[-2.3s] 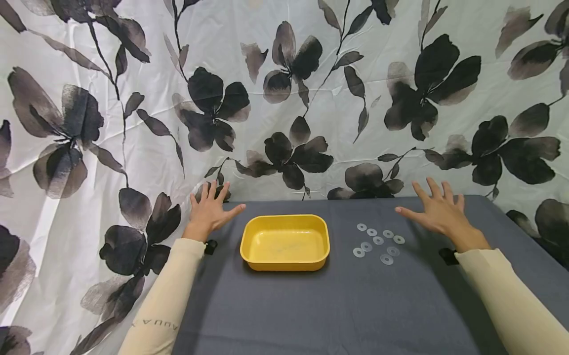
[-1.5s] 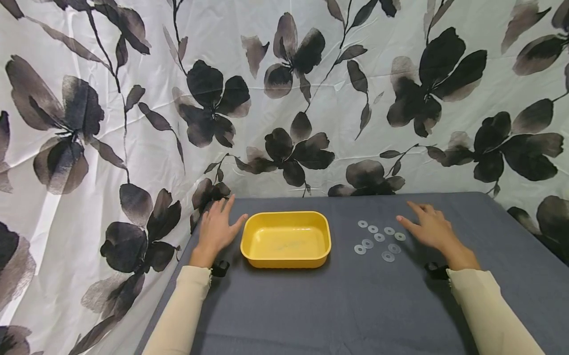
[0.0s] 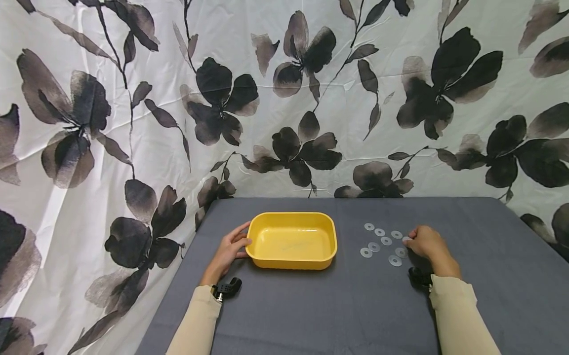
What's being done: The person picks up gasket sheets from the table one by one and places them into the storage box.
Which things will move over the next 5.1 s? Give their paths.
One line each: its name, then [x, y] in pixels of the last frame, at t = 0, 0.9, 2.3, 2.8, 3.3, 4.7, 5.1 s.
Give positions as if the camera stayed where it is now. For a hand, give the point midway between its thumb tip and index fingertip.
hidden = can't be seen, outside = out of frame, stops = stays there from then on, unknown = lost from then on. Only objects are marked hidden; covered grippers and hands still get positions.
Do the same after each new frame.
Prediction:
silver ring gasket: [407, 240] [404, 236] [371, 222] [353, 222] [333, 218] [282, 210] [275, 215]
right hand: [417, 241] [410, 239] [376, 223] [357, 225] [337, 220] [287, 213] [279, 218]

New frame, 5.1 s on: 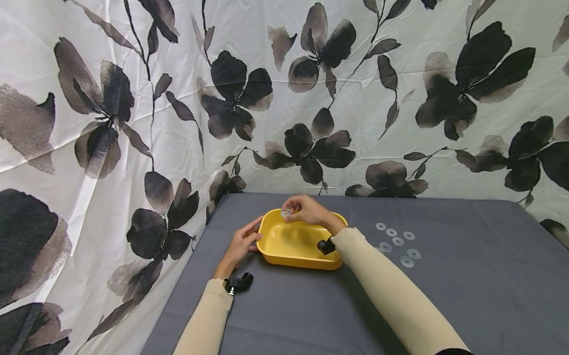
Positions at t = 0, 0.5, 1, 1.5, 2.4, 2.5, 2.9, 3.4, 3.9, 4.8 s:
silver ring gasket: [286, 213] [281, 220] [280, 224] [277, 231] stops
right hand: [290, 216] [285, 221] [284, 225] [282, 226] [345, 206] [359, 209] [398, 218] [413, 232] [417, 235] [417, 236]

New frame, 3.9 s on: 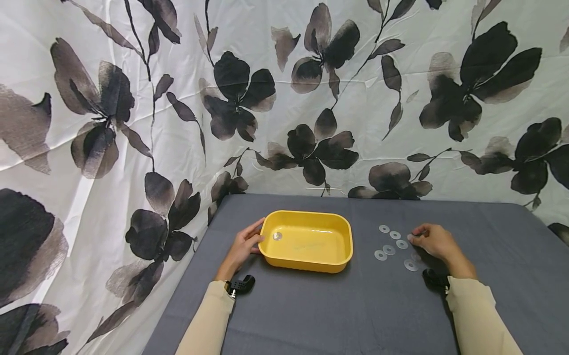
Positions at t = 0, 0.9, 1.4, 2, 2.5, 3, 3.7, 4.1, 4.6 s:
silver ring gasket: [413, 238] [416, 238] [416, 235] [408, 230] [398, 225] [387, 223] [360, 226] [351, 224] [328, 215]
right hand: [421, 238] [421, 238] [421, 237] [412, 231] [403, 226] [392, 225] [365, 228] [356, 226] [334, 218]

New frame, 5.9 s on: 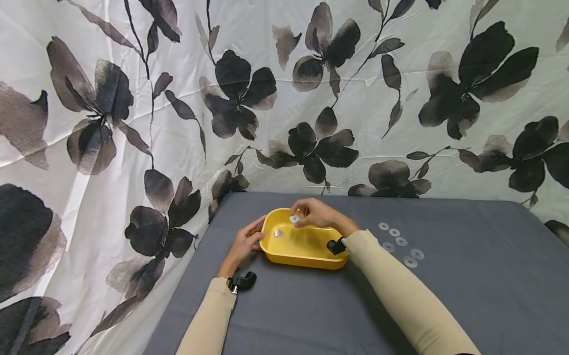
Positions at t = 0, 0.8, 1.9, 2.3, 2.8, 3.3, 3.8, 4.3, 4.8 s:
silver ring gasket: [294, 218] [291, 226] [289, 233] stops
right hand: [299, 221] [297, 228] [295, 231] [303, 222] [360, 209] [395, 222] [402, 230] stops

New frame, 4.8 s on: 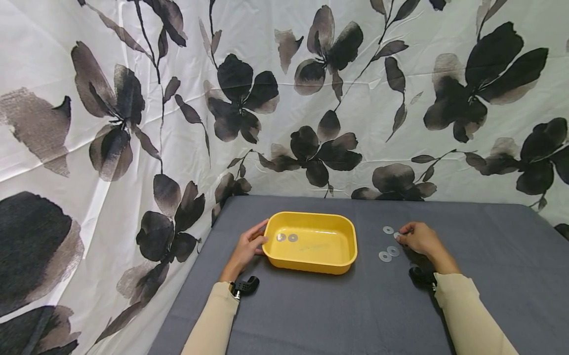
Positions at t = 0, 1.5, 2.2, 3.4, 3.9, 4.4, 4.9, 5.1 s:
silver ring gasket: [398, 236] [395, 228] [385, 223] [369, 223] [354, 226] [337, 221] [323, 215] [318, 215]
right hand: [408, 237] [400, 229] [392, 226] [375, 225] [360, 227] [343, 224] [330, 217] [326, 217]

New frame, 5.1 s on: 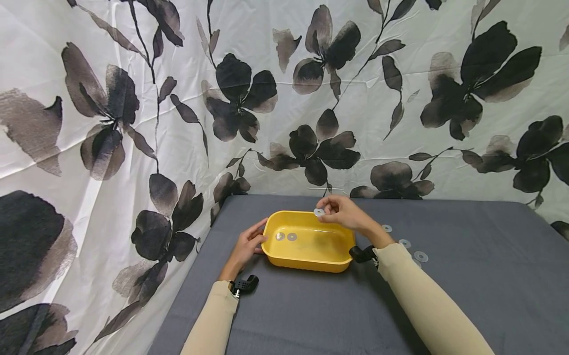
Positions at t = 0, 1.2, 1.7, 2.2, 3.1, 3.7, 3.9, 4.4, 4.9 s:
silver ring gasket: [318, 212] [304, 223] [303, 226] [303, 228] [302, 237] stops
right hand: [326, 214] [310, 225] [310, 227] [310, 230] [316, 215] [377, 214] [388, 229] [399, 250] [399, 252]

